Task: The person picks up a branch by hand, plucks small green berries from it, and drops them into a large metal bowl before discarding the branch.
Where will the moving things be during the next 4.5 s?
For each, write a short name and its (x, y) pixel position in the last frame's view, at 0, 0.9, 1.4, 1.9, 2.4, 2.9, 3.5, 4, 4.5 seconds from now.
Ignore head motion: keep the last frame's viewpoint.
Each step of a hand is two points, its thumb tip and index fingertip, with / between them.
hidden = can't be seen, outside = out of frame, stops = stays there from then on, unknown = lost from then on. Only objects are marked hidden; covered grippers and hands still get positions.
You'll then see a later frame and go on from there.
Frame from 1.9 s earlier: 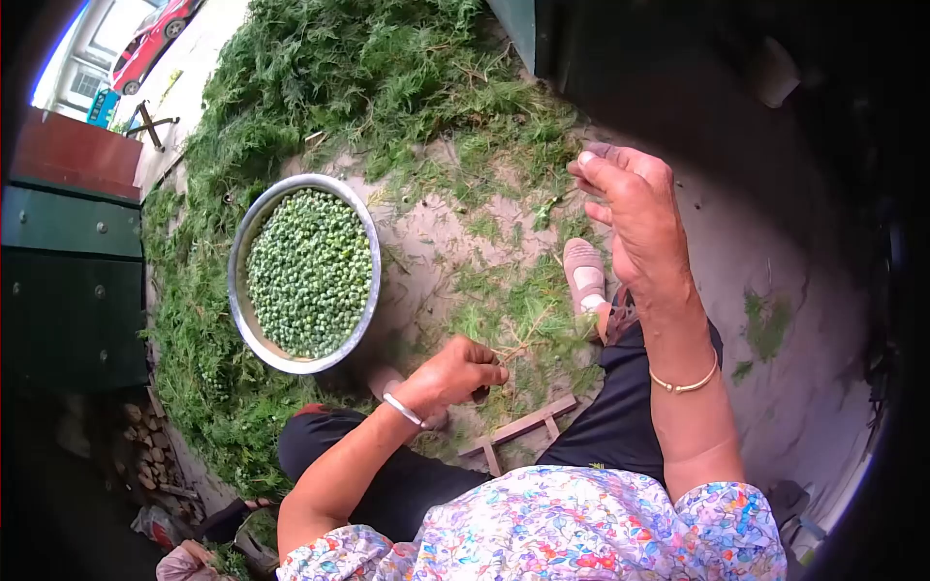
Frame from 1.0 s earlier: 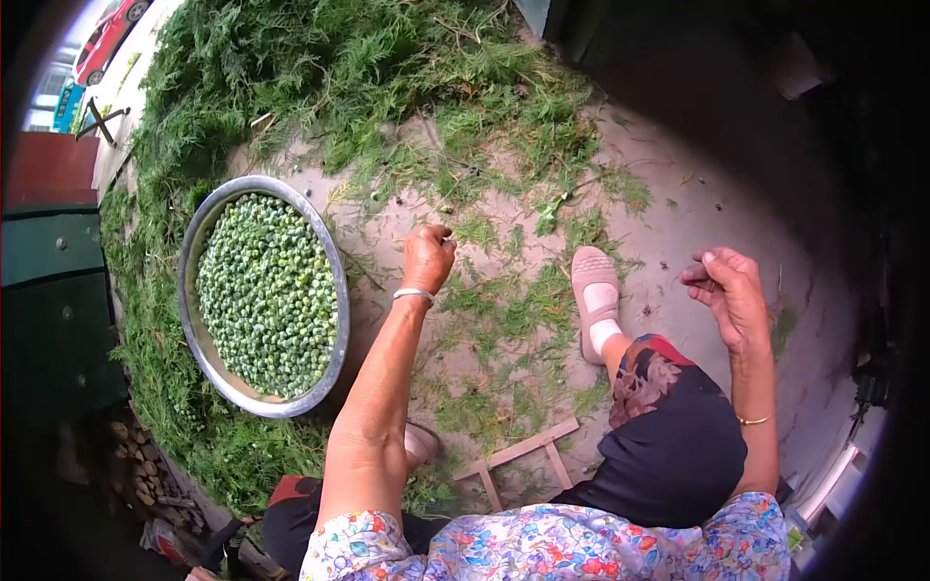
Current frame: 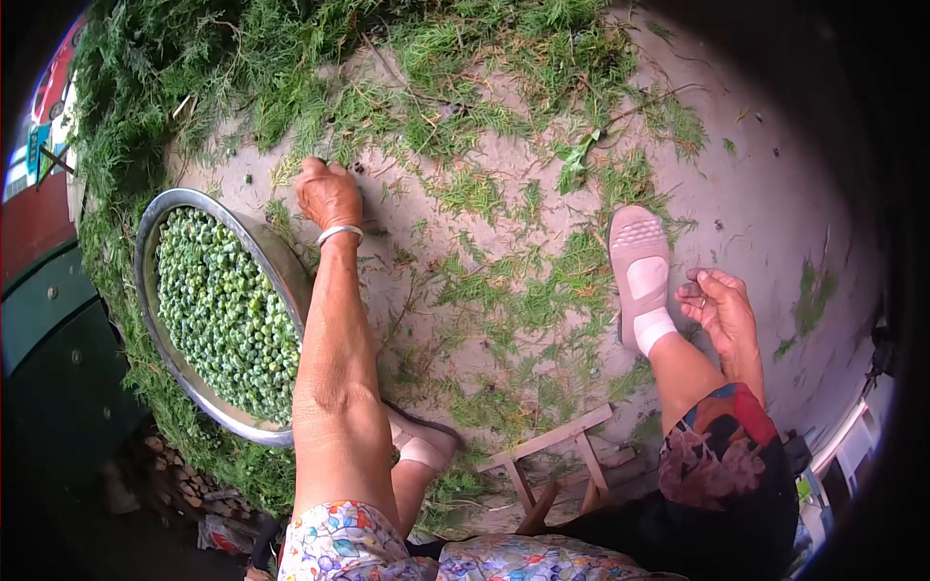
green cypress branch: hidden hidden hidden hidden hidden hidden (358, 517) (382, 506) (361, 536)
few loose green berries: hidden hidden hidden (509, 405) (504, 501) hidden hidden hidden hidden
left hand: (334, 166)/(325, 172) (410, 335)/(403, 331) (441, 356)/(433, 351) (495, 395)/(504, 394) (469, 499)/(495, 484) outside/(167, 552) (388, 521)/(392, 524) (424, 510)/(421, 512) (384, 550)/(383, 544)

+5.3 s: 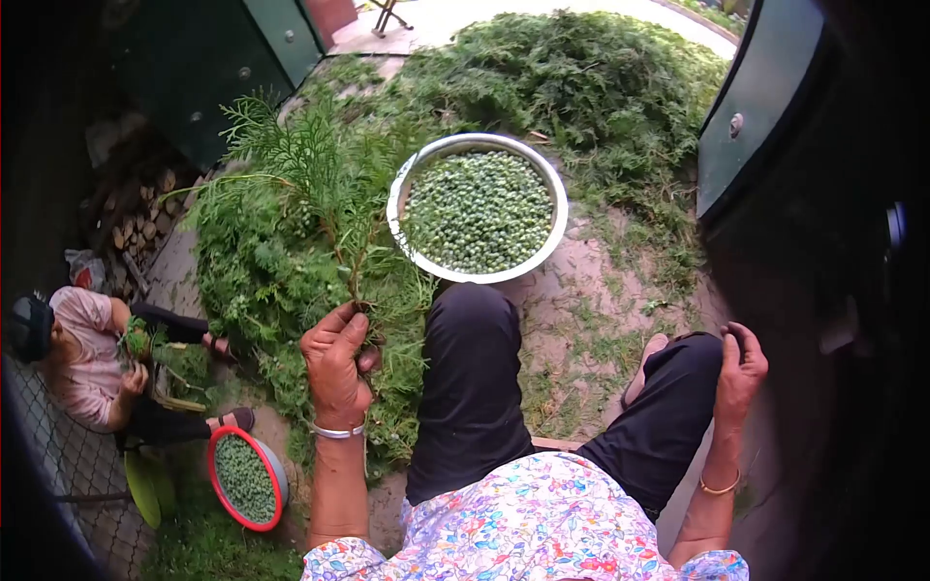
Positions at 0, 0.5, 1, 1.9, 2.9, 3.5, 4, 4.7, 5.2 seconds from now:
green cypress branch: (337, 211) (677, 198) (689, 209) (713, 216) (699, 209) (714, 227) (723, 244) (729, 243) (730, 248)
left hand: (363, 318)/(363, 306) (641, 273)/(645, 269) (679, 239)/(660, 232) (634, 183)/(637, 183) (658, 230)/(657, 233) (552, 164)/(554, 149) (603, 231)/(596, 232) (687, 324)/(681, 330) (661, 294)/(661, 295)
right hand: (727, 337)/(725, 328) (662, 248)/(651, 237) (670, 248)/(671, 258) (692, 240)/(686, 242) (684, 247)/(677, 246) (713, 244)/(706, 244) (736, 249)/(727, 245) (736, 241)/(728, 252) (733, 246)/(721, 232)

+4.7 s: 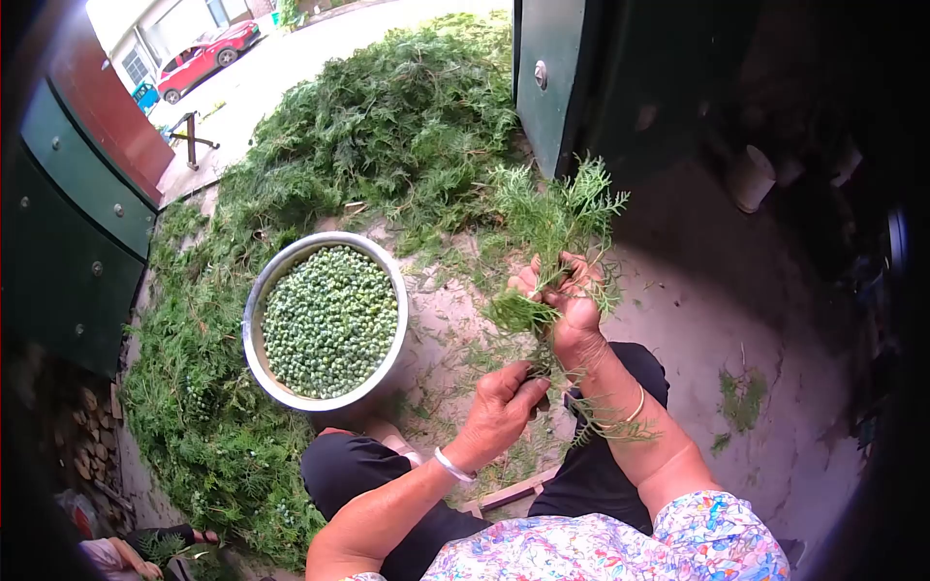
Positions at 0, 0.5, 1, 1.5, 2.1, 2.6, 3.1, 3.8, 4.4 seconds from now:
green cypress branch: (557, 261) (570, 253) (522, 456) hidden hidden hidden hidden hidden hidden
large forked cypress branch: hidden hidden hidden hidden hidden (330, 552) (284, 552) (216, 467) (519, 235)
left hand: (547, 383)/(546, 388) (503, 362)/(504, 361) (482, 473)/(465, 476) (433, 31)/(401, 57) (295, 540)/(299, 543) (366, 572)/(370, 578) outside (255, 568)/(267, 570) (502, 355)/(509, 362)
right hand: (567, 249)/(559, 274) (566, 259)/(542, 248) (606, 253)/(599, 258) (605, 248)/(600, 251) (537, 292)/(536, 296) (483, 365)/(490, 365) (480, 387)/(486, 385) (448, 426)/(445, 425) (540, 246)/(529, 254)

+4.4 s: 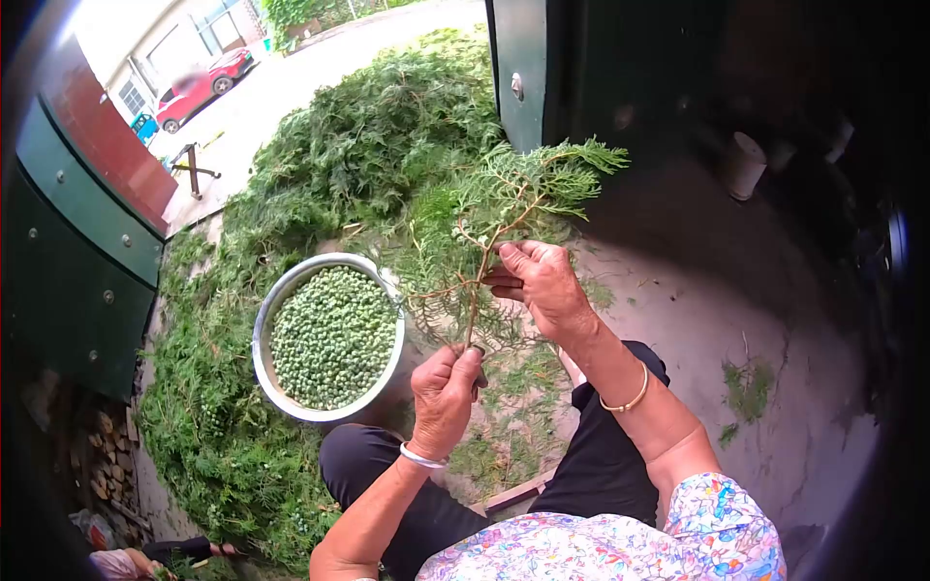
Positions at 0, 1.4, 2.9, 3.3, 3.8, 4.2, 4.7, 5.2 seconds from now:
large forked cypress branch: (487, 244) (486, 291) (472, 278) (474, 278) (479, 280) (483, 284) (495, 258) (512, 263)
small green berry cluster: hidden hidden hidden hidden hidden (393, 285) (475, 288) (485, 289)
left hand: (471, 353)/(480, 360) (490, 293)/(484, 299) (351, 347)/(343, 343) (334, 341)/(335, 339) (324, 321)/(322, 320) (394, 282)/(399, 274) (480, 288)/(481, 266) (475, 281)/(480, 275)
right hand: (499, 253)/(492, 261) (492, 298)/(492, 309) (485, 278)/(482, 288) (485, 278)/(483, 289) (488, 276)/(484, 287) (475, 281)/(480, 286) (491, 279)/(486, 272) (500, 272)/(502, 270)

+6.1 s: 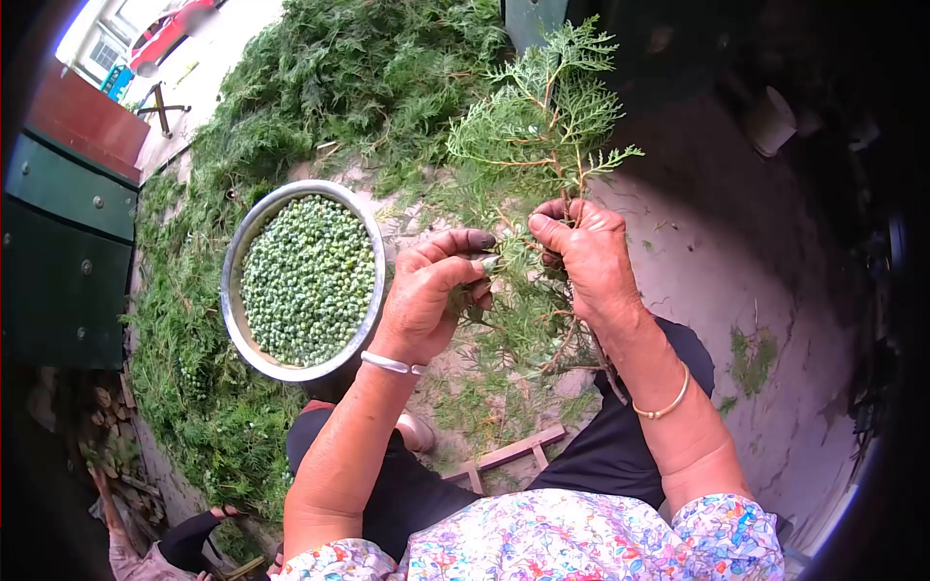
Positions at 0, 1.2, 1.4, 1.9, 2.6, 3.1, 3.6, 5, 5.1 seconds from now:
large forked cypress branch: (543, 203) (532, 231) (535, 225) (527, 221) (499, 199) (496, 218) (522, 204) stops
left hand: (481, 269)/(488, 238) (240, 267)/(239, 269) (255, 248)/(253, 247) (309, 227)/(314, 223) (437, 227)/(446, 225) (416, 212)/(407, 214) (419, 232)/(428, 223) (421, 219)/(437, 219) (427, 224)/(441, 223)
right hand: (532, 218)/(537, 218) (535, 217)/(538, 218) (540, 205)/(539, 214) (538, 207)/(534, 214) (498, 233)/(504, 225) (484, 234)/(489, 238) (518, 218)/(521, 221) stops

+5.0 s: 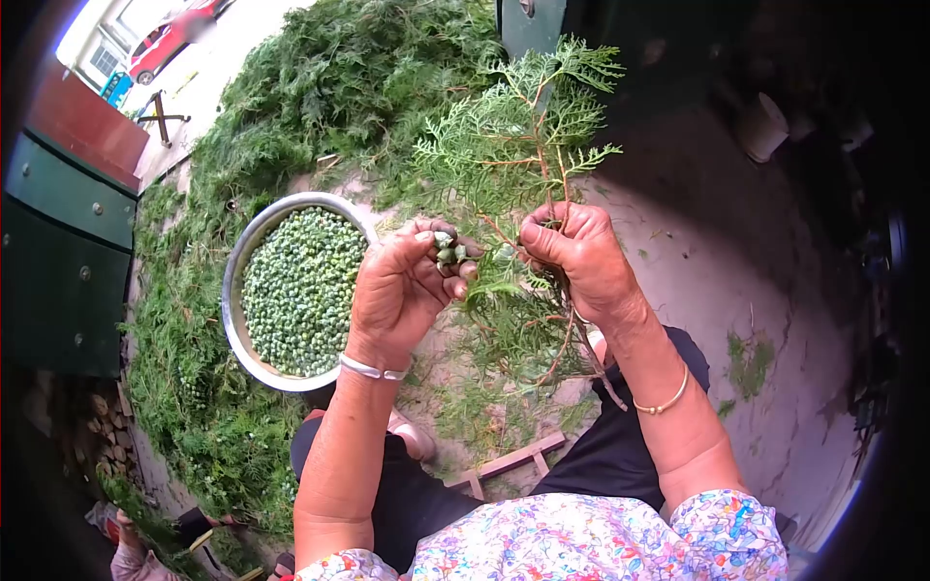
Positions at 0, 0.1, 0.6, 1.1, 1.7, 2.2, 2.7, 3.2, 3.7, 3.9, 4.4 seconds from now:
large forked cypress branch: (529, 211) (529, 211) (510, 208) (513, 209) (530, 213) (530, 218) (523, 219) (568, 208) (482, 205) (490, 205) (532, 221)
handful of green berries: (449, 250) (456, 250) hidden hidden (455, 251) (434, 247) (412, 242) (390, 237) (463, 296) (469, 303) (321, 245)
left hand: (430, 228)/(444, 229) (435, 233)/(448, 232) (481, 263)/(490, 254) (492, 269)/(491, 247) (447, 236)/(448, 226) (507, 272)/(509, 253) (465, 250)/(465, 246) (362, 226)/(390, 215) (466, 267)/(474, 277) (478, 276)/(482, 281) (323, 249)/(320, 228)
right hand: (521, 229)/(523, 231) (521, 231)/(523, 233) (511, 239)/(512, 247) (508, 242)/(511, 246) (523, 233)/(526, 238) (520, 232)/(523, 236) (519, 233)/(525, 238) (553, 206)/(555, 202) (476, 270)/(471, 266) (490, 260)/(494, 271) (525, 210)/(528, 230)

